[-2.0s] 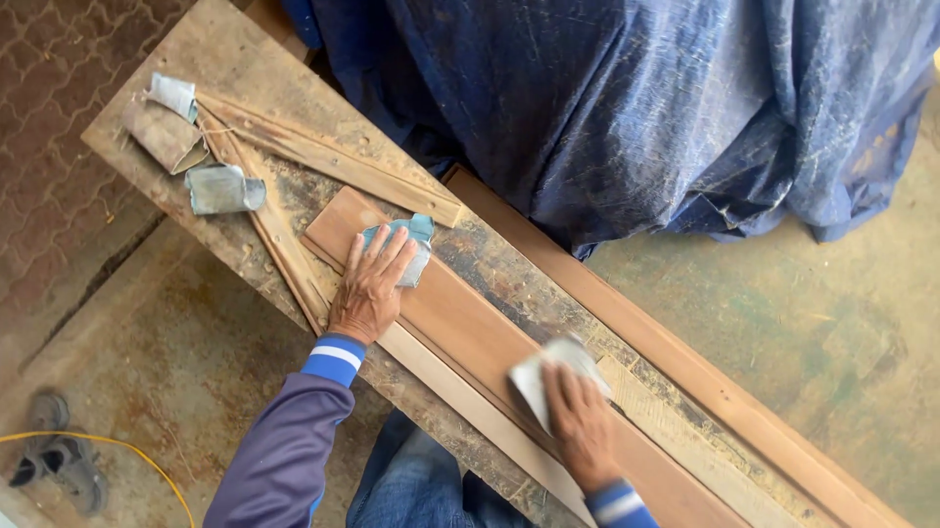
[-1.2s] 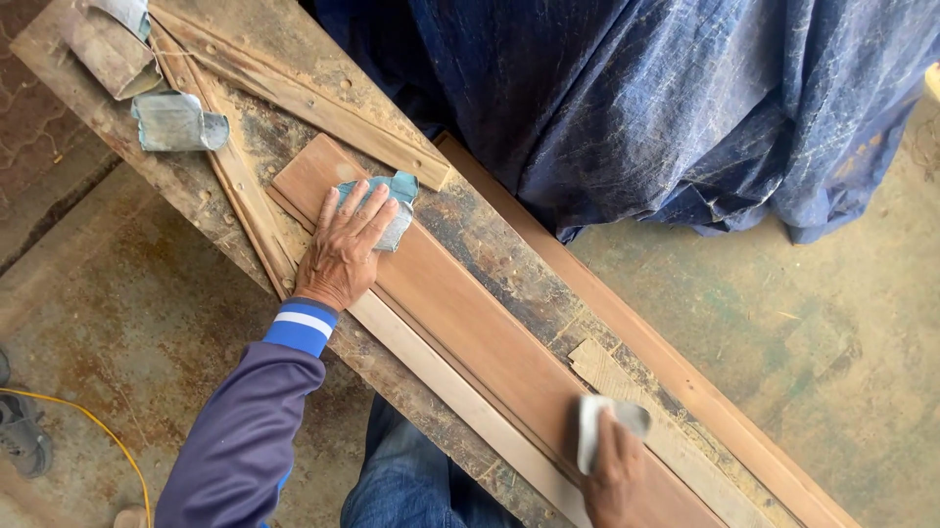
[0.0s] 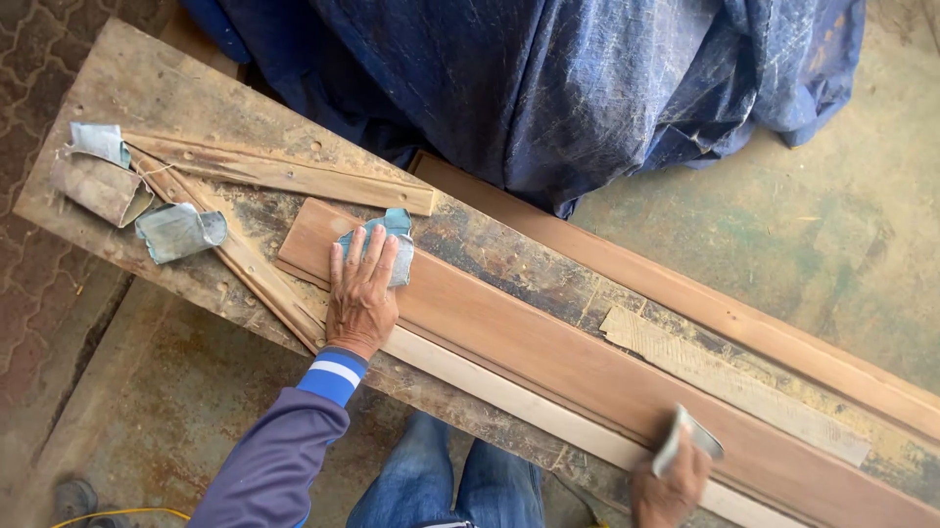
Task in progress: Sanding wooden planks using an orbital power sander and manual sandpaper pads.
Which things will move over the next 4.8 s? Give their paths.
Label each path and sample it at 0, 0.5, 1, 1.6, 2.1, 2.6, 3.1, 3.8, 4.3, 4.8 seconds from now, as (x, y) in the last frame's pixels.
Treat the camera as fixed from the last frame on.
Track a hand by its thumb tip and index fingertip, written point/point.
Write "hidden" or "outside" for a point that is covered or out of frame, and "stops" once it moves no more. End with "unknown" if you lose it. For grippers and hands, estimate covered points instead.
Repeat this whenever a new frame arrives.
grey-white folded sandpaper pad: (683, 439) (563, 408) (578, 421) (541, 396) (361, 302) (470, 366) (430, 337) (525, 404) (513, 403) (658, 482)
teal and pale blue torn sandpaper piece: (380, 246) (381, 244) (374, 244) (372, 237) (394, 226) (390, 223) (390, 219) (457, 308) (453, 324) (452, 330)
left hand: (385, 278)/(391, 235) (381, 275)/(386, 231) (379, 272)/(385, 229) (375, 266)/(383, 223) (377, 247)/(392, 232) (376, 237)/(382, 242) (375, 243)/(387, 240) (446, 337)/(456, 298) (458, 352)/(465, 316) (458, 355)/(465, 322)
right hand: (651, 429)/(663, 412) (544, 423)/(534, 389) (568, 432)/(561, 401) (551, 422)/(537, 389) (376, 323)/(366, 299) (467, 376)/(454, 345) (441, 359)/(426, 332) (540, 430)/(527, 398) (548, 432)/(538, 403) (661, 493)/(659, 464)

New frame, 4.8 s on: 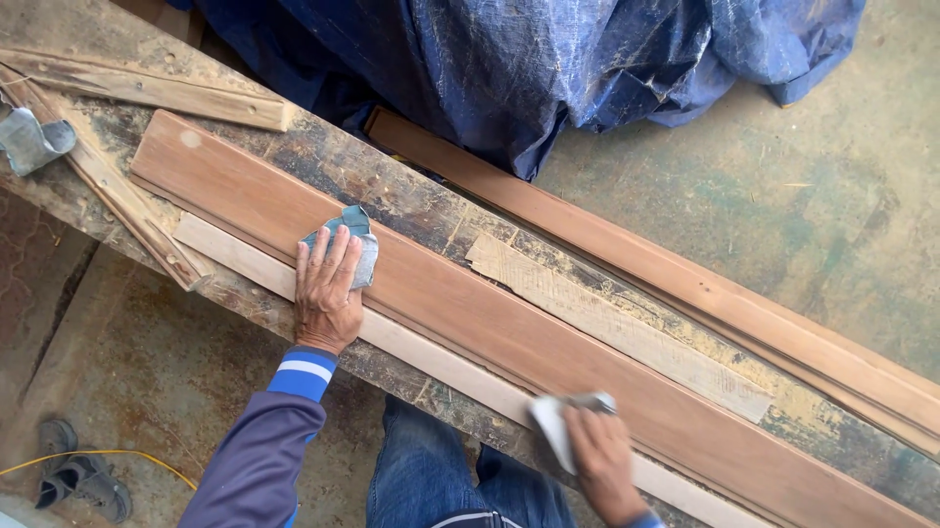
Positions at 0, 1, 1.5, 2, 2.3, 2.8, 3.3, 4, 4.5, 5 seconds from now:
grey-white folded sandpaper pad: (568, 421) (762, 513) (498, 370) (486, 330) (216, 187) (335, 266) (399, 287) (378, 217) (375, 220) (356, 282)
teal and pale blue torn sandpaper piece: (345, 246) (348, 240) (361, 237) (151, 212) (44, 171) (24, 111) (82, 106) (202, 137) (231, 175) (241, 162)
left hand: (356, 274)/(357, 237) (359, 271)/(363, 239) (367, 266)/(370, 229) (160, 230)/(189, 234) (35, 184)/(72, 180) (7, 124)/(42, 110) (71, 119)/(108, 114) (188, 169)/(190, 126) (225, 213)/(241, 171) (230, 195)/(244, 157)
right hand: (572, 434)/(569, 401) (731, 526)/(740, 491) (512, 400)/(506, 374) (495, 355)/(487, 332) (227, 208)/(220, 190) (339, 280)/(331, 253) (390, 306)/(387, 273) (377, 239)/(359, 202) (379, 246)/(374, 205) (369, 307)/(368, 277)

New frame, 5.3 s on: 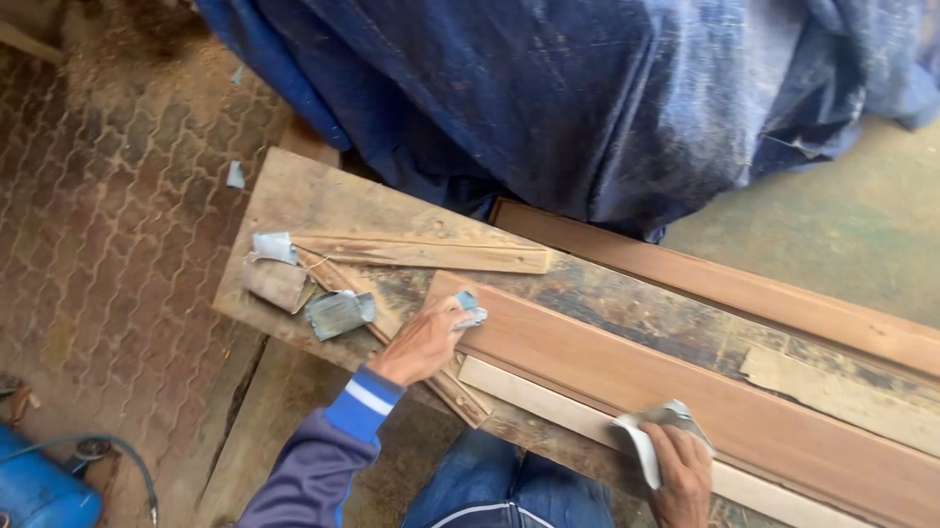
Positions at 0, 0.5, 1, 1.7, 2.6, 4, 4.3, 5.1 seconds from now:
grey-white folded sandpaper pad: (660, 436) (574, 407) (648, 441) (795, 503) outside outside (734, 450) outside
teal and pale blue torn sandpaper piece: (467, 309) (455, 317) (606, 390) (654, 417) (660, 412) (638, 411) stops
left hand: (455, 329)/(467, 315) (455, 345)/(461, 328) (603, 426)/(610, 385) (664, 436)/(666, 405) (669, 438)/(670, 409) (650, 437)/(648, 403) (654, 438)/(650, 405) (649, 432)/(645, 398)
right hand: (631, 447)/(629, 418) (579, 434)/(563, 397) (656, 470)/(645, 441) (812, 527)/(798, 497) outside (904, 511)/(933, 485) (754, 472)/(747, 439) (917, 512)/outside

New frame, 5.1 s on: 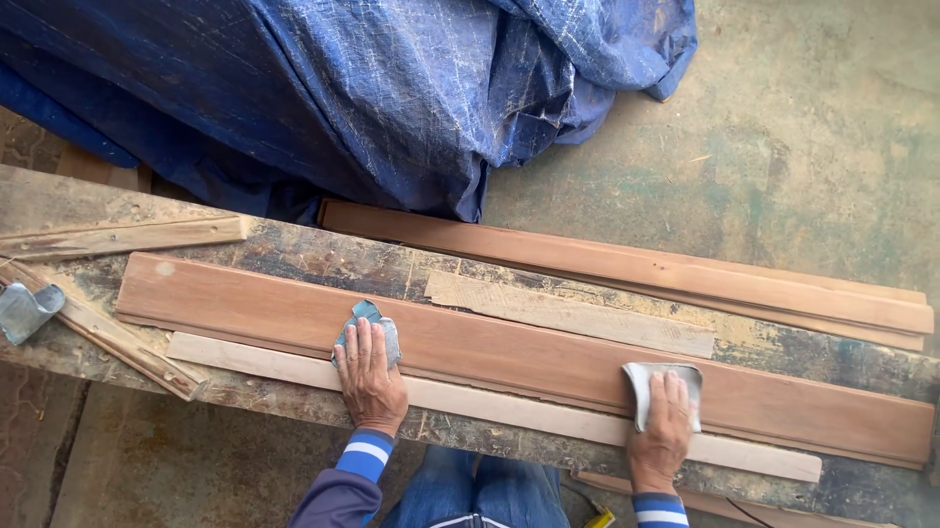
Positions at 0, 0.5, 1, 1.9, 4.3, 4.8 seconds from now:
grey-white folded sandpaper pad: (662, 392) (621, 391) (808, 422) (793, 409) hidden (800, 415)
teal and pale blue torn sandpaper piece: (369, 334) (371, 336) (529, 370) (680, 389) (602, 354) (449, 333)
left hand: (389, 357)/(373, 323) (401, 359)/(384, 328) (560, 406)/(548, 362) (663, 400)/(651, 369) (603, 362)/(582, 341) (483, 350)/(473, 325)
right hand: (626, 395)/(636, 367) (605, 413)/(601, 378) (793, 446)/(808, 413) (787, 435)/(801, 404) unknown

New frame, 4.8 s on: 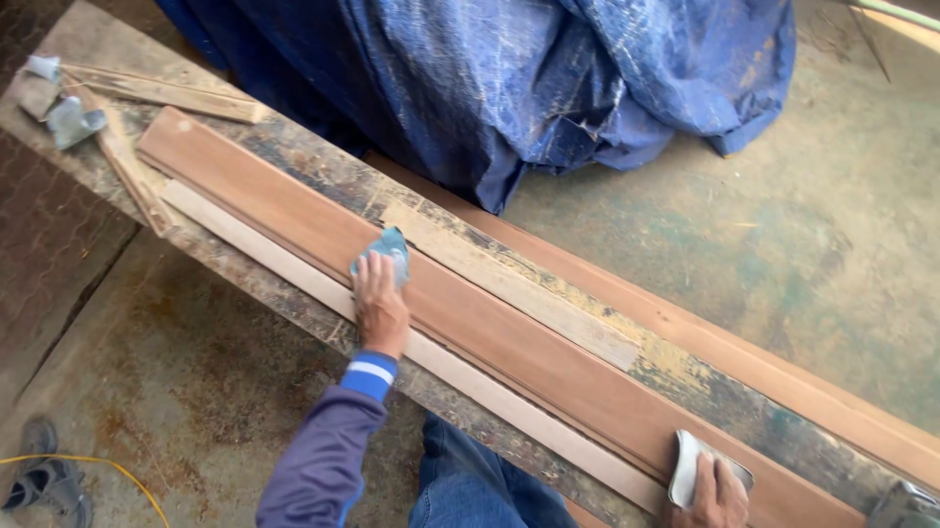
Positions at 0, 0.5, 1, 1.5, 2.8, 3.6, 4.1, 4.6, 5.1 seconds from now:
grey-white folded sandpaper pad: (705, 465) (748, 473) (621, 412) (563, 411) outside (607, 441) (662, 463) (722, 511) (752, 523)
teal and pale blue torn sandpaper piece: (385, 258) (480, 309) (431, 290) (434, 292) (435, 296) (428, 294) (519, 353) (530, 354) (517, 348)
left hand: (413, 286)/(408, 259) (484, 346)/(497, 321) (430, 314)/(436, 285) (432, 318)/(438, 289) (432, 321)/(438, 291) (424, 322)/(433, 291) (494, 345)/(535, 353) (505, 354)/(545, 357) (499, 346)/(530, 350)
right hand: (687, 478)/(707, 459) (730, 492)/(738, 459) (614, 425)/(616, 393) (592, 430)/(600, 398) (729, 526)/(748, 505) (635, 464)/(658, 443) (667, 482)/(685, 470) (690, 510)/(704, 492) (708, 517)/(727, 499)

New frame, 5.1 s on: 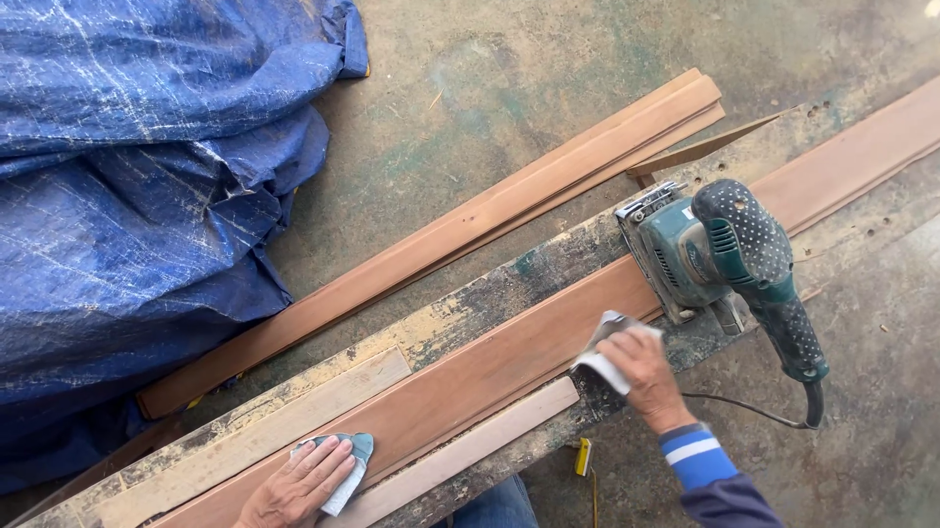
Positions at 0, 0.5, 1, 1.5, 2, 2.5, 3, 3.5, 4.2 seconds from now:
grey-white folded sandpaper pad: (613, 346) (627, 347) (595, 355) (550, 336) (485, 377) (467, 415) (437, 439) (603, 330) (607, 324)
teal and pale blue torn sandpaper piece: (339, 466) (337, 470) (331, 471) (326, 474) (332, 475) (334, 477) (335, 476) (515, 369) (485, 389)
left hand: (327, 483)/(348, 455) (322, 486)/(344, 456) (320, 488)/(342, 456) (314, 496)/(334, 460) (314, 499)/(337, 464) (308, 503)/(336, 466) (318, 502)/(341, 465) (493, 391)/(507, 360) (481, 408)/(498, 377)
right hand: (591, 376)/(583, 353) (595, 378)/(593, 357) (565, 384)/(562, 366) (525, 368)/(518, 348) (477, 396)/(462, 372) (467, 424)/(449, 401) (452, 439)/(431, 415) (599, 341)/(600, 314) (600, 334)/(603, 308)

